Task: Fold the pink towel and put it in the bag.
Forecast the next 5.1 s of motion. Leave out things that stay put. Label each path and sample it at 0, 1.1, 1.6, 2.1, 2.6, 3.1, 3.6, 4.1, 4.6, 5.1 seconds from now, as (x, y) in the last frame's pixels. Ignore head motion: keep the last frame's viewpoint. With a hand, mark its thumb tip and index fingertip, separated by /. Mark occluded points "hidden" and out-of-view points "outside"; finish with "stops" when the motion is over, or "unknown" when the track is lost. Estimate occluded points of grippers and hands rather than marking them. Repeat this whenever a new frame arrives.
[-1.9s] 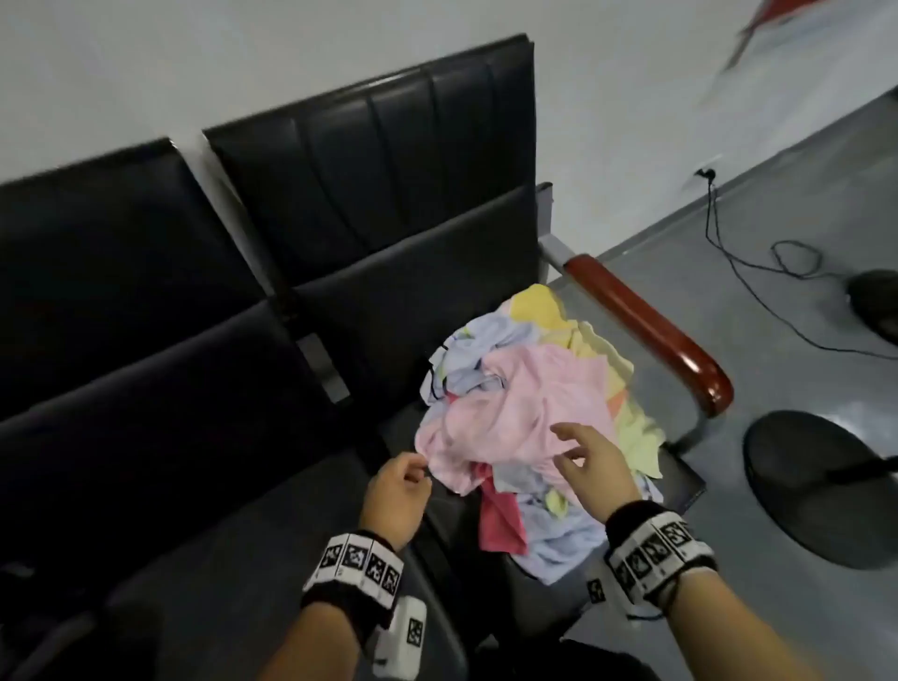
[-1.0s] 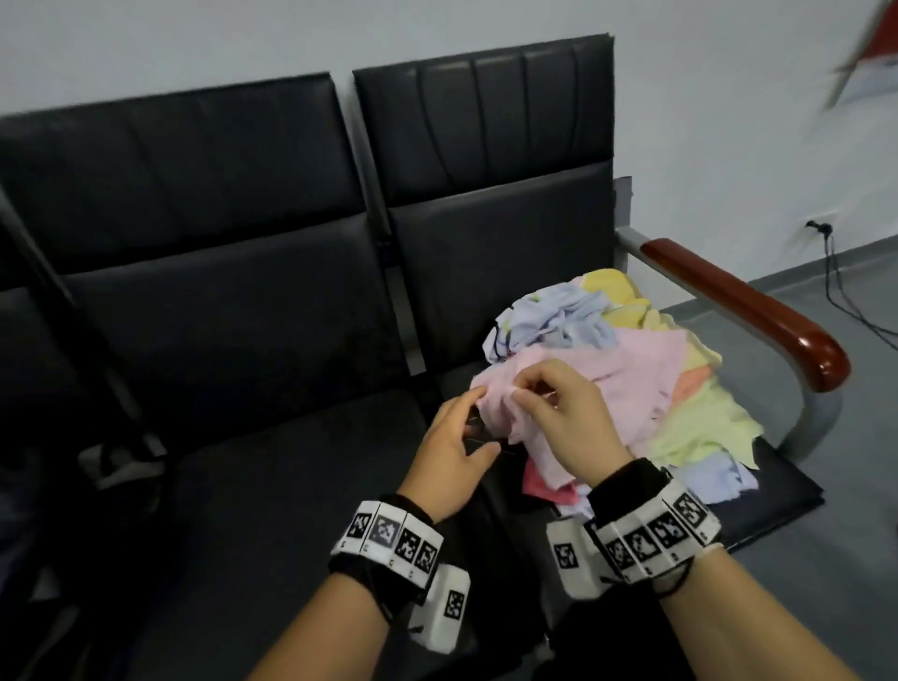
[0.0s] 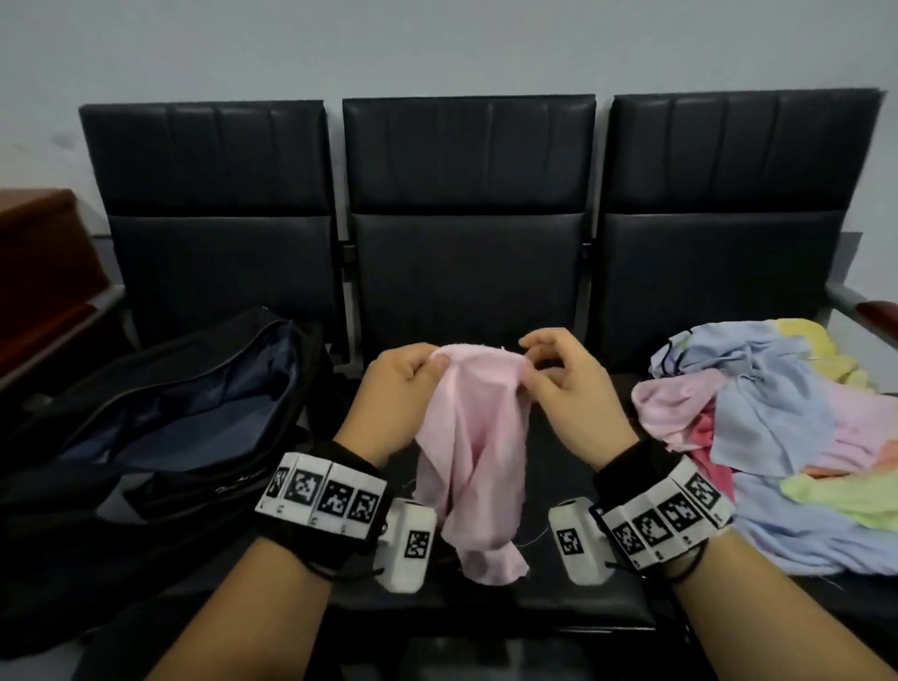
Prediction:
pink towel: (477, 449) (483, 469) (494, 431) (493, 465) (480, 461) (442, 433) (459, 469) (453, 470) (464, 485) (472, 489)
left hand: (440, 355)/(456, 376) (445, 419)/(456, 426) (324, 422)/(346, 420) (427, 416)/(462, 390) (435, 393)/(444, 400) (336, 366)/(354, 362) (410, 442)/(417, 400) (419, 415)/(431, 414) (460, 423)/(464, 426) (478, 446)/(475, 438)
right hand: (521, 370)/(518, 348) (483, 374)/(471, 383) (613, 300)/(596, 307) (493, 389)/(502, 402) (546, 458)/(558, 462) (564, 399)/(549, 411) (551, 427)/(527, 418) (478, 434)/(461, 439) (454, 436)/(463, 435) (460, 424)/(474, 431)

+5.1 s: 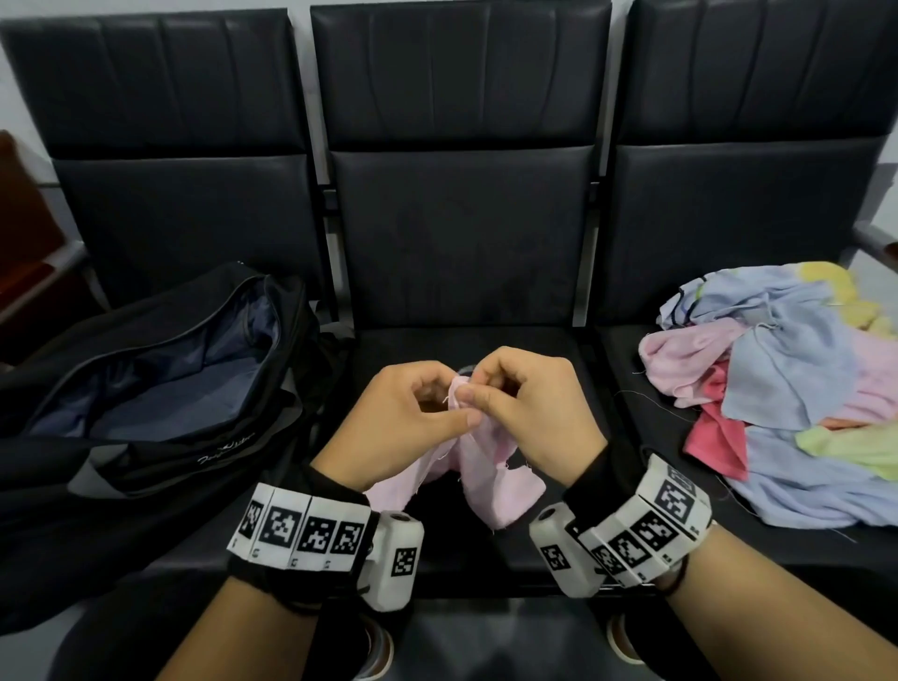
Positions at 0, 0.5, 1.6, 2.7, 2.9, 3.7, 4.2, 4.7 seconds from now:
pink towel: (474, 461) (439, 429) (438, 351) (452, 319) (460, 424) (468, 444) (468, 452) (495, 464)
left hand: (481, 412)/(476, 403) (405, 349)/(412, 350) (227, 262)/(240, 259) (303, 300)/(310, 296) (326, 409)/(333, 408) (362, 389)/(368, 392) (371, 447)/(376, 433) (384, 476)/(399, 467)
right hand: (460, 387)/(475, 395) (488, 460)/(519, 457) (610, 279)/(612, 274) (610, 298)/(610, 299) (593, 406)/(594, 412) (569, 389)/(569, 383) (558, 435)/(566, 438) (581, 435)/(588, 441)

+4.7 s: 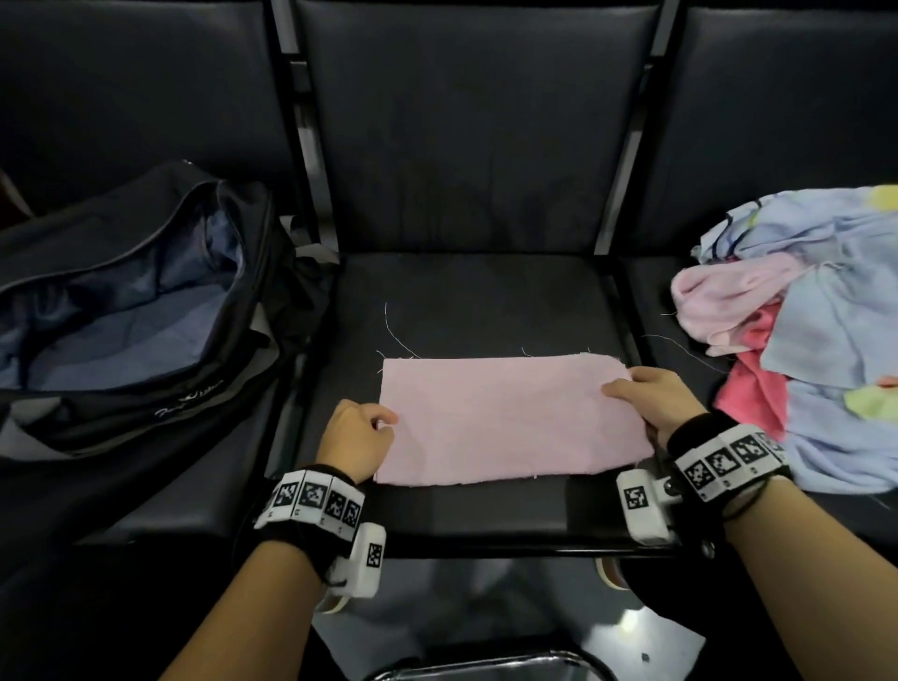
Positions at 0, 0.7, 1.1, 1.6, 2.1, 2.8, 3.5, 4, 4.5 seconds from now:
pink towel: (505, 418) (433, 419) (436, 418) (439, 415) (442, 410) (452, 427) (448, 428) (320, 336) (150, 274)
left hand: (379, 430)/(395, 419) (397, 416)/(393, 395) (386, 429)/(409, 396) (392, 430)/(410, 415) (405, 446)/(424, 432) (402, 415)/(402, 416) (392, 426)/(391, 404) (360, 356)/(359, 291) (142, 265)/(158, 267)
right hand: (605, 389)/(611, 394) (449, 405)/(442, 382) (471, 425)/(454, 414) (489, 477)/(458, 462) (499, 452)/(480, 438) (496, 383)/(505, 368) (479, 412)/(496, 406) (328, 324)/(310, 262) (220, 174)/(223, 138)

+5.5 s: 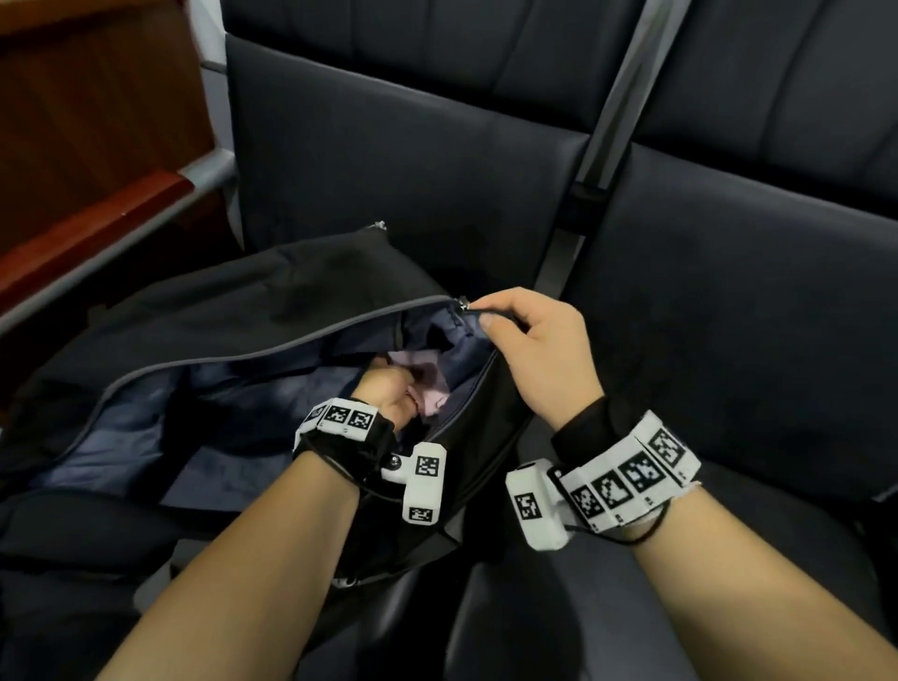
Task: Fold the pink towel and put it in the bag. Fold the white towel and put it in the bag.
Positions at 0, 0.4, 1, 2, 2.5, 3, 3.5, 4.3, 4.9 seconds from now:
pink towel: (421, 382) (429, 402) (415, 404) stops
left hand: (413, 386)/(423, 370) (420, 386)/(425, 386) (774, 522)/(827, 523) outside outside outside outside outside outside
right hand: (490, 316)/(472, 307) (501, 338)/(493, 325) outside outside outside outside outside outside outside

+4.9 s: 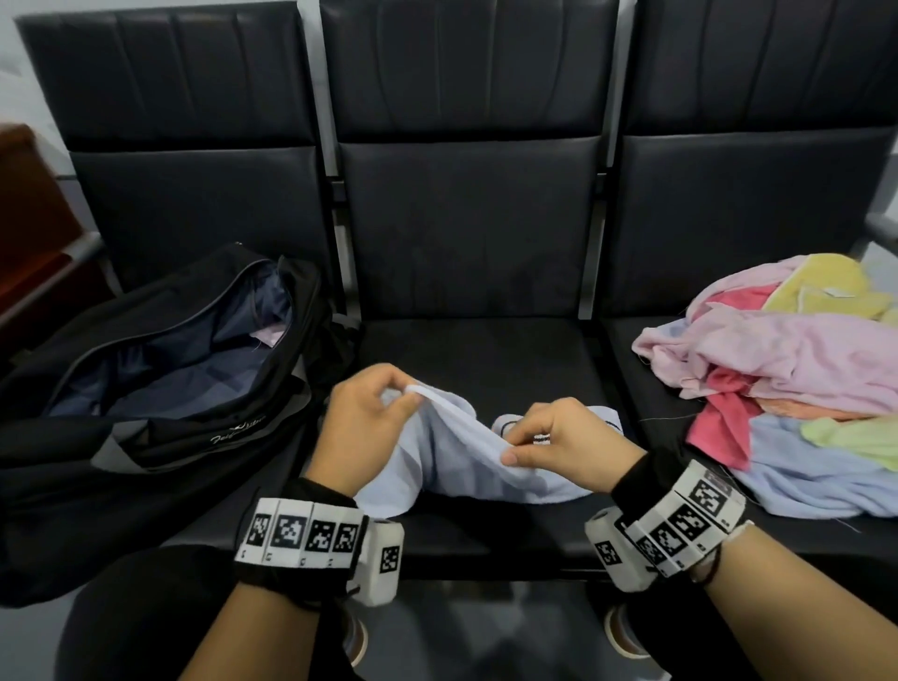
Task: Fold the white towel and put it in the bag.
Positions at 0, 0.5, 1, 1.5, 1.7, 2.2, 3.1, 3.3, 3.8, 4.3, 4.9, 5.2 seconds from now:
white towel with stripes: (463, 452) (430, 448) (430, 445) (447, 444) (439, 451) (433, 465) (400, 433) (398, 419) (414, 398) (440, 398) (448, 325) (448, 313)
left hand: (416, 394)/(415, 401) (295, 347)/(297, 354) (413, 357)/(435, 340) (457, 387)/(454, 371) (457, 388)/(465, 376) (463, 407)/(472, 391) (302, 332)/(319, 313) (258, 328)/(275, 307) (226, 305)/(241, 283) (222, 311)/(242, 286) (261, 241)/(281, 229) (282, 299)/(297, 286)
right hand: (500, 459)/(502, 458) (535, 403)/(532, 408) (517, 381)/(481, 364) (464, 399)/(471, 414) (455, 397)/(464, 407) (454, 400)/(462, 407) (517, 496)/(530, 478) (530, 430)/(541, 423) (561, 319)/(559, 312) (610, 294)/(606, 287) (599, 200)/(597, 194) (620, 277)/(622, 275)

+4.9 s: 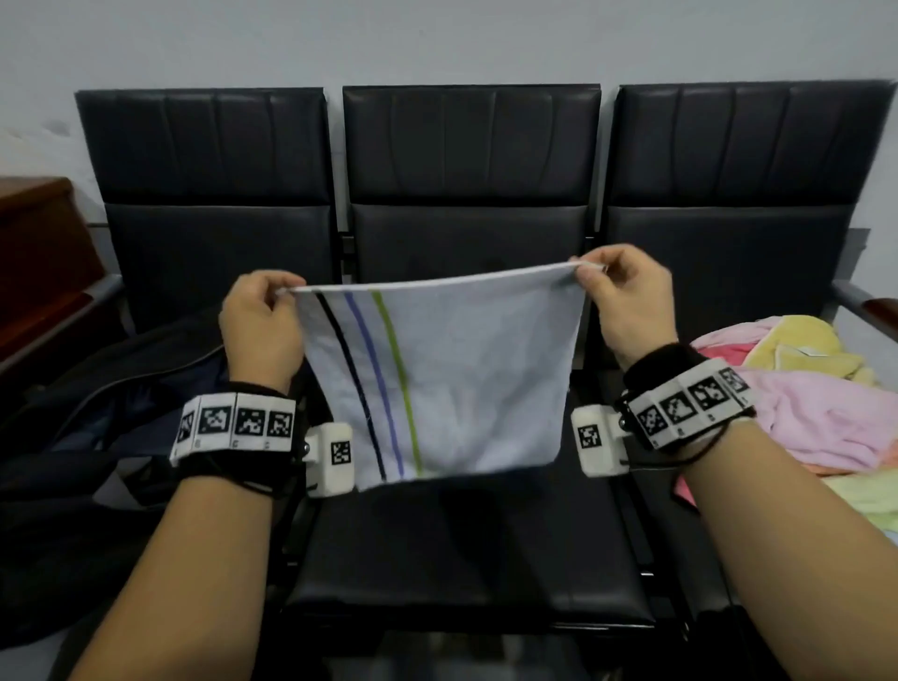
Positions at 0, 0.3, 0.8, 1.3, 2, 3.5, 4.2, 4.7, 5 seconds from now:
white towel with stripes: (446, 376) (448, 366) (462, 528) (465, 507) (469, 513) (442, 515) (442, 507) stops
left hand: (282, 295)/(300, 285) (296, 346)/(310, 335) (336, 500)/(350, 500) (354, 446)/(365, 438) (361, 510)/(373, 501) (391, 537)/(412, 504) (446, 565)/(447, 536) (423, 530)/(435, 529) (409, 541)/(424, 531)
right hand: (581, 269)/(579, 264) (600, 336)/(601, 335) (579, 487)/(581, 483) (570, 450)/(571, 439) (554, 499)/(560, 510) (470, 545)/(457, 538) (486, 585)/(458, 572) (485, 570)/(464, 543) (495, 539)/(484, 533)

